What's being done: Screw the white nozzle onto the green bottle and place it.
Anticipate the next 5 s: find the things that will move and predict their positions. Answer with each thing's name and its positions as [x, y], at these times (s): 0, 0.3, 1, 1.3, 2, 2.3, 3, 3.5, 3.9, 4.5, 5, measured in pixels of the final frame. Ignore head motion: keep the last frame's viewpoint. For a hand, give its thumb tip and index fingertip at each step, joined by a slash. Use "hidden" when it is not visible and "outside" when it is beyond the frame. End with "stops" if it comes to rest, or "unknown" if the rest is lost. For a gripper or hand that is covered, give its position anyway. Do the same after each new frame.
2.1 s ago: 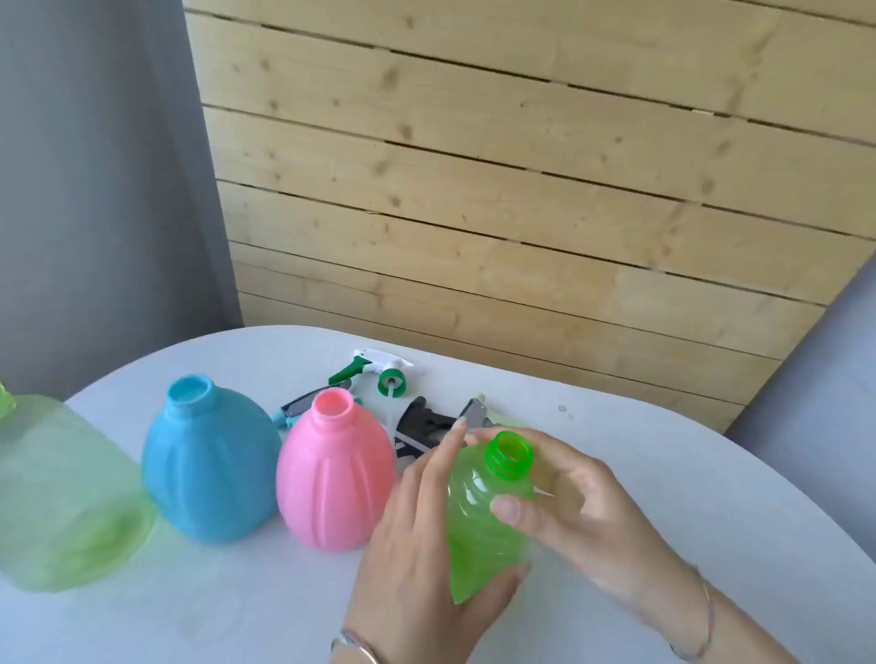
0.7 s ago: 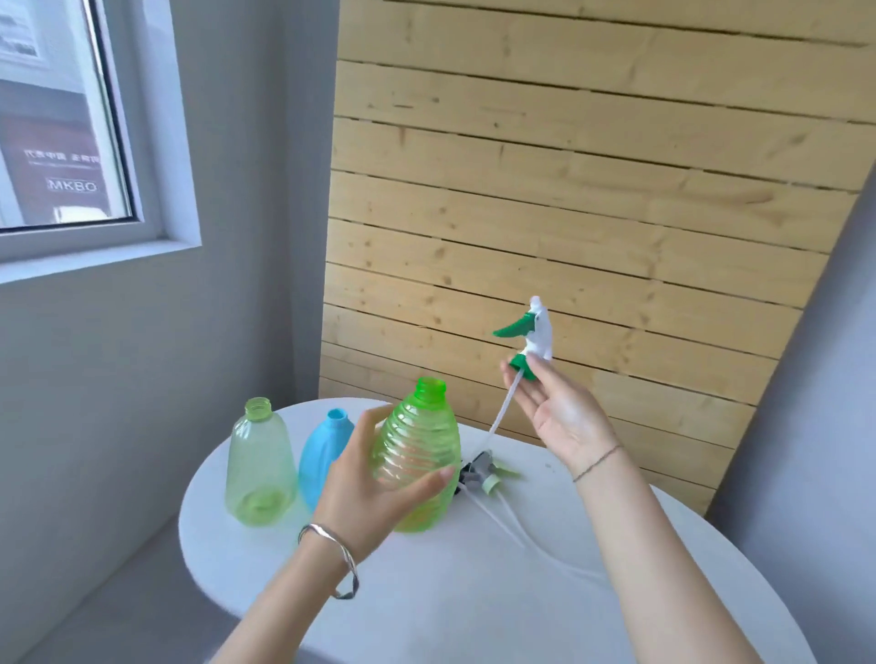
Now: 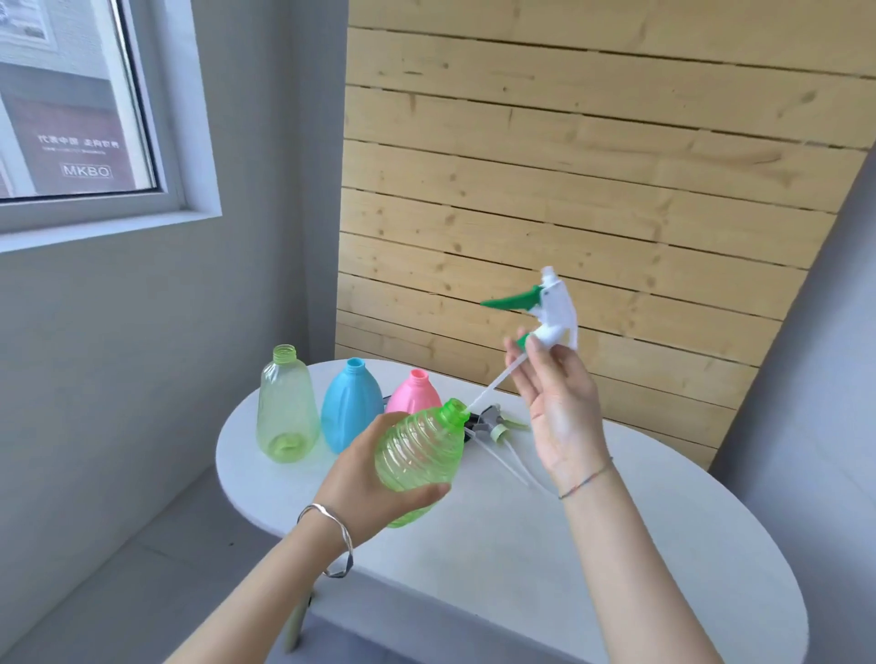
ribbed green bottle: [419, 459] [363, 468] [377, 478] [374, 493] [383, 479] [383, 483] [380, 484] [392, 478] [408, 468] [487, 421] [568, 398]
white spray nozzle with green trigger: [552, 307] [420, 360] [417, 352] [412, 359] [394, 364] [407, 369] [397, 367] [428, 361] [442, 355] [517, 339] [587, 338]
left hand: [452, 489]/[417, 421] [394, 494]/[370, 425] [395, 486]/[374, 431] [393, 490]/[408, 446] [422, 486]/[389, 377] [424, 494]/[391, 384] [421, 493]/[350, 367] [406, 496]/[411, 444] [435, 494]/[421, 442] [512, 459]/[464, 400] [516, 444]/[498, 422]
right hand: [528, 341]/[528, 340] [411, 397]/[407, 382] [409, 395]/[397, 382] [415, 400]/[390, 386] [380, 399]/[375, 393] [372, 409]/[379, 399] [377, 411]/[376, 396] [417, 383]/[390, 378] [428, 379]/[406, 374] [498, 366]/[495, 361] [570, 360]/[575, 349]

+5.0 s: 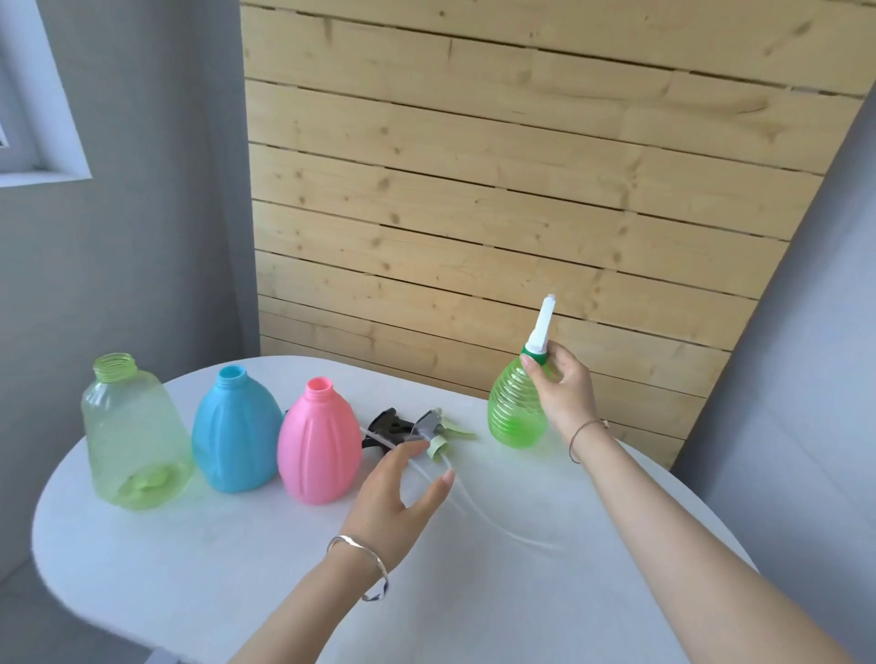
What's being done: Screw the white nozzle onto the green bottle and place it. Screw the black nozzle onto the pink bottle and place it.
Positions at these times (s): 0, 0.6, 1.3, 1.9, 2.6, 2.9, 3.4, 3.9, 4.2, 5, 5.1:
ribbed green bottle: [517, 404] [513, 417] stops
pink bottle: [319, 445] [319, 445] [319, 445] [316, 471] [309, 479] [314, 480] [322, 484] [341, 504] [347, 520] stops
black spray nozzle: [387, 430] [387, 430] [387, 430] [387, 430] [387, 431] [391, 430] [402, 457] [444, 423] [534, 373] [405, 398] [405, 393]
left hand: [448, 473]/[430, 440] [450, 478]/[441, 450] [302, 436]/[305, 439] [340, 501]/[299, 423] [331, 500]/[294, 440] [336, 507]/[300, 443] [351, 511]/[302, 449] [365, 554]/[331, 458] [373, 575]/[340, 473] [366, 566]/[351, 459] [367, 563]/[355, 462]
right hand: [521, 356]/[528, 341] [517, 378]/[523, 359] [361, 397]/[366, 372] [315, 405]/[317, 386] [384, 424]/[403, 443] [371, 447]/[392, 453] [388, 465]/[400, 466] [447, 427]/[437, 429] [516, 383]/[509, 375] [382, 441]/[378, 406] [383, 438]/[377, 403]

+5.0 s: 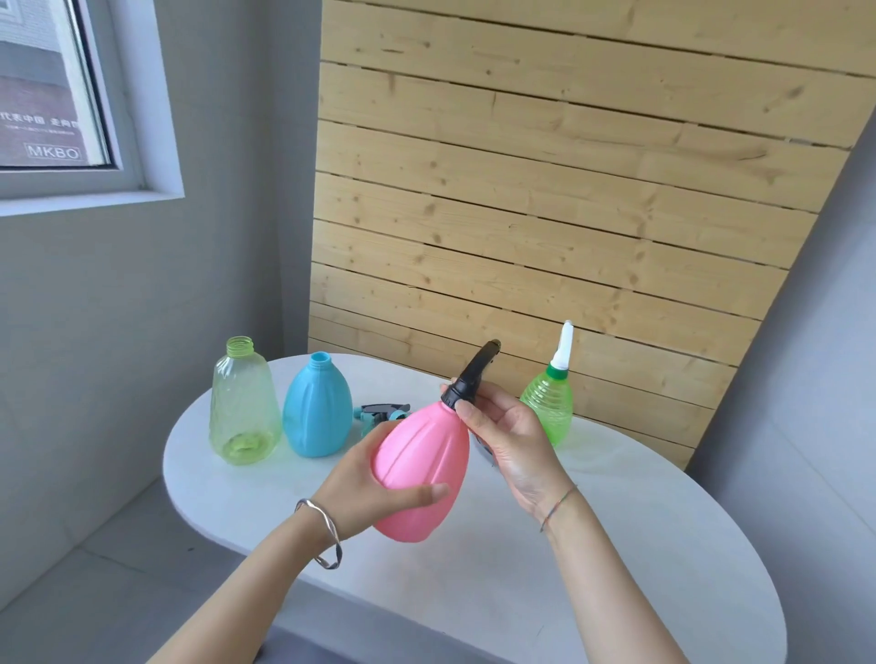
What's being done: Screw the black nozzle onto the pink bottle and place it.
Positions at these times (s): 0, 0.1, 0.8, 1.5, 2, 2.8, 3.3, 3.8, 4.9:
pink bottle: [420, 470] [425, 468] [433, 454] [431, 457] [437, 462] [456, 451] [512, 437] [622, 395] [602, 426]
black spray nozzle: [472, 374] [473, 369] [498, 358] [454, 341] [485, 362] [512, 372] [577, 371] [673, 333] [629, 361]
left hand: [444, 493]/[424, 423] [447, 488]/[429, 423] [460, 482]/[434, 404] [459, 481]/[433, 410] [468, 487]/[442, 417] [488, 492]/[448, 420] [547, 477]/[493, 403] [535, 443]/[520, 424] [502, 437]/[492, 421]
right hand: [457, 403]/[448, 382] [459, 400]/[449, 378] [454, 379]/[445, 363] [451, 381]/[435, 373] [460, 387]/[451, 379] [482, 388]/[476, 383] [549, 382]/[545, 382] [648, 354]/[652, 344] [616, 383]/[633, 361]

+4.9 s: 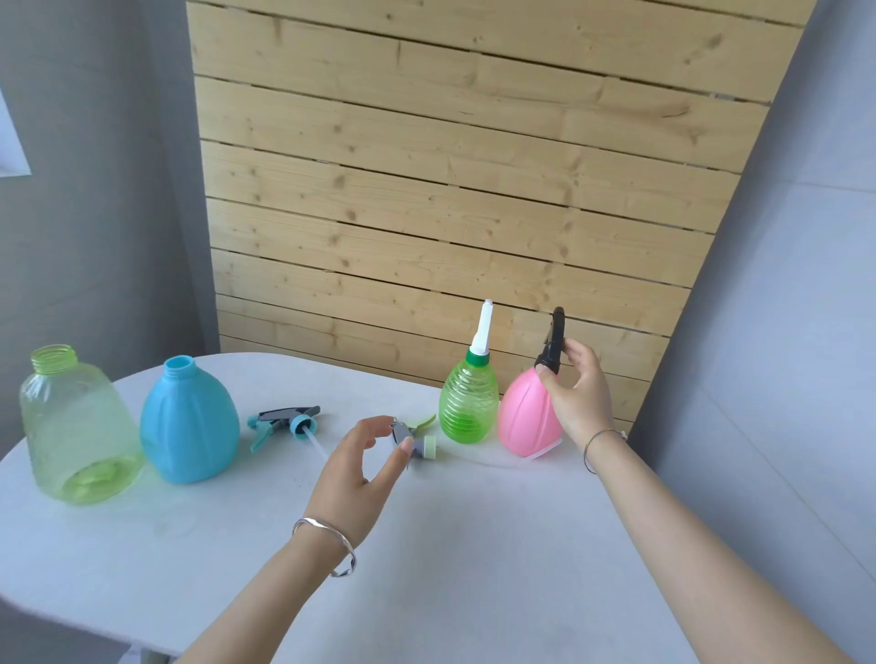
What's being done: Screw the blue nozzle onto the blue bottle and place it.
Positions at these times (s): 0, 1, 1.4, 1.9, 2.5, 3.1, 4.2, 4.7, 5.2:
blue bottle: [189, 423] [202, 407] [205, 411] [221, 431] [218, 441] [272, 481] [277, 466] stops
blue and gray spray nozzle: [285, 419] [287, 418] [313, 463] [322, 472] [385, 353] [466, 309] [325, 336] [360, 348] [344, 345]
left hand: [406, 442]/[398, 423] [212, 426]/[168, 370] [224, 427]/[158, 373] [243, 453]/[188, 395] [230, 466]/[197, 400] [294, 518]/[267, 434] [300, 493]/[278, 410] stops
right hand: [540, 366]/[558, 340] [304, 453]/[306, 453] [341, 456]/[356, 464] [332, 475]/[347, 482] [381, 383]/[369, 381] [435, 341]/[428, 325] [270, 386]/[275, 380] [269, 385]/[281, 376] [271, 383]/[275, 369]

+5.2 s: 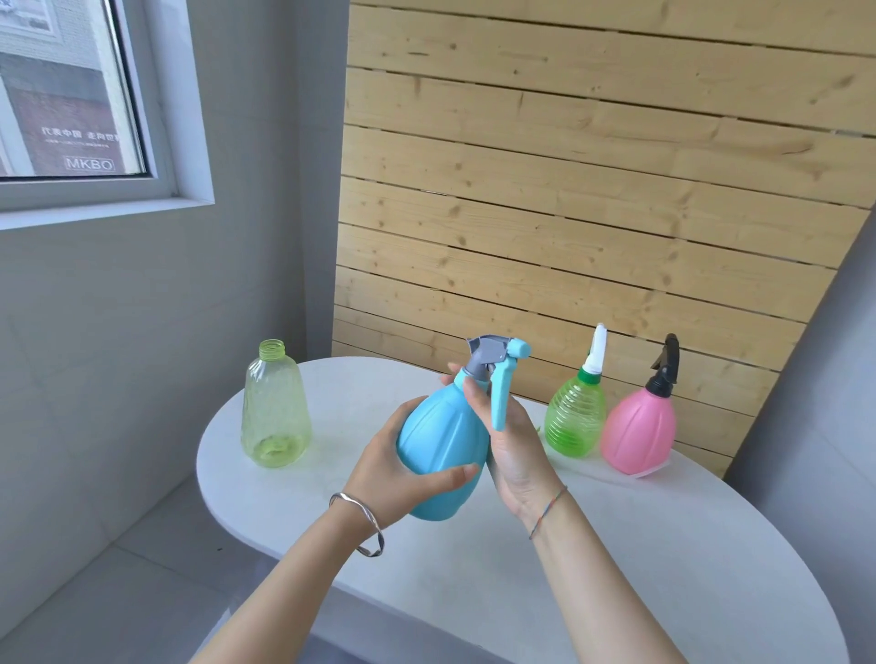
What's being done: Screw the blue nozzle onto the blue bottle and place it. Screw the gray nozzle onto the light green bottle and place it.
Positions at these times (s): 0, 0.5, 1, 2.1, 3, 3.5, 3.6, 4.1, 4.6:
blue bottle: [442, 450] [443, 454] [446, 458] [626, 470] [589, 462] [590, 472] [589, 471] [582, 471] [573, 466]
blue and gray spray nozzle: [493, 355] [473, 341] [483, 351] [667, 384] [620, 385] [608, 393] [602, 392] stops
gray spray nozzle with light green trigger: hidden hidden hidden [522, 450] [409, 462] [384, 457] [393, 465] [400, 450] [412, 424]
left hand: [475, 471]/[444, 403] [474, 474]/[446, 407] [472, 475]/[452, 417] [540, 453]/[535, 429] [451, 479]/[441, 457] [411, 466]/[407, 453] [414, 463]/[407, 452] [426, 450]/[421, 440] [440, 416]/[442, 413]
right hand: [454, 380]/[447, 370] [456, 385]/[461, 380] [471, 386]/[453, 370] [641, 408]/[638, 397] [599, 411]/[597, 396] [593, 415]/[590, 405] [591, 414]/[588, 402] [585, 414]/[587, 402] [587, 398]/[626, 349]

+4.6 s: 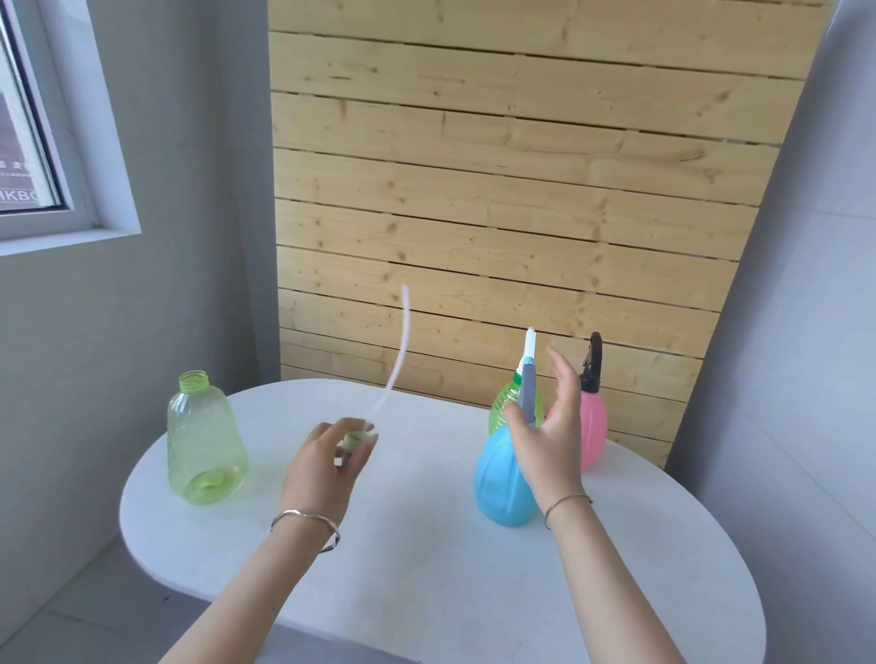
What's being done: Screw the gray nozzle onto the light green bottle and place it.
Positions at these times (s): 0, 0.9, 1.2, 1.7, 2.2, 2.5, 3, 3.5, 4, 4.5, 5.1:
smooth light green bottle: [205, 441] [205, 441] [206, 437] [193, 431] [284, 440] [317, 454] [329, 490] [321, 500] stops
gray spray nozzle with light green trigger: [350, 444] [354, 402] [375, 403] [410, 372] [380, 365] [350, 346] [340, 384] [326, 394] stops
left hand: [372, 432]/[374, 429] [219, 383]/[158, 362] [234, 421]/[172, 392] [226, 430]/[185, 388] [310, 458]/[282, 399] [353, 456]/[319, 405] [367, 483]/[339, 434] [260, 369]/[279, 355] [322, 381]/[327, 382] stops
right hand: [510, 401]/[542, 351] [337, 390]/[321, 389] [338, 400]/[343, 392] [394, 370]/[384, 371] [341, 392]/[350, 379] [334, 392]/[332, 378] [332, 424]/[328, 405] [324, 438]/[317, 420] [312, 434]/[328, 416] [315, 428]/[311, 413] [313, 436]/[326, 420]

